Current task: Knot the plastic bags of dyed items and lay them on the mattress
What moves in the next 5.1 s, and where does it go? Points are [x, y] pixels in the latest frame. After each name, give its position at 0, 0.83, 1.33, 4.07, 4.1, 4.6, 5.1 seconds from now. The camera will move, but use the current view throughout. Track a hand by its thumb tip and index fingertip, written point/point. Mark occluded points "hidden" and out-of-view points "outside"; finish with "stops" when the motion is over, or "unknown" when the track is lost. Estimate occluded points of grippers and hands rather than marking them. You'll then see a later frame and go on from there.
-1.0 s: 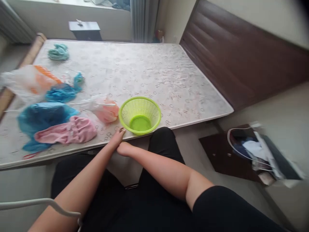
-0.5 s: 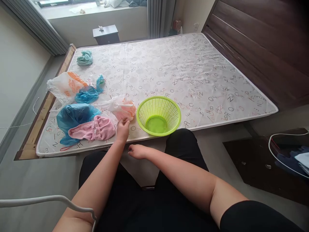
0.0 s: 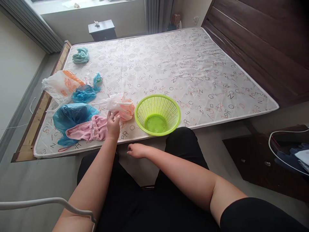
white plastic bag with orange print: [119, 108] [117, 137] [122, 143] [146, 162] [146, 163] [139, 163] [128, 152]
red plastic bag: hidden hidden hidden [111, 131] [109, 124] [110, 116] [110, 116]
left hand: [119, 116]/[119, 112] [110, 146]/[109, 143] [130, 159]/[130, 153] [134, 161]/[134, 161] [135, 161]/[134, 162] [125, 157]/[130, 151] [118, 161]/[108, 148]
right hand: [127, 154]/[128, 151] [131, 146]/[129, 145] [131, 141]/[127, 137] [129, 130]/[128, 132] [126, 128]/[126, 129] [133, 162]/[129, 146] [129, 149]/[124, 139]

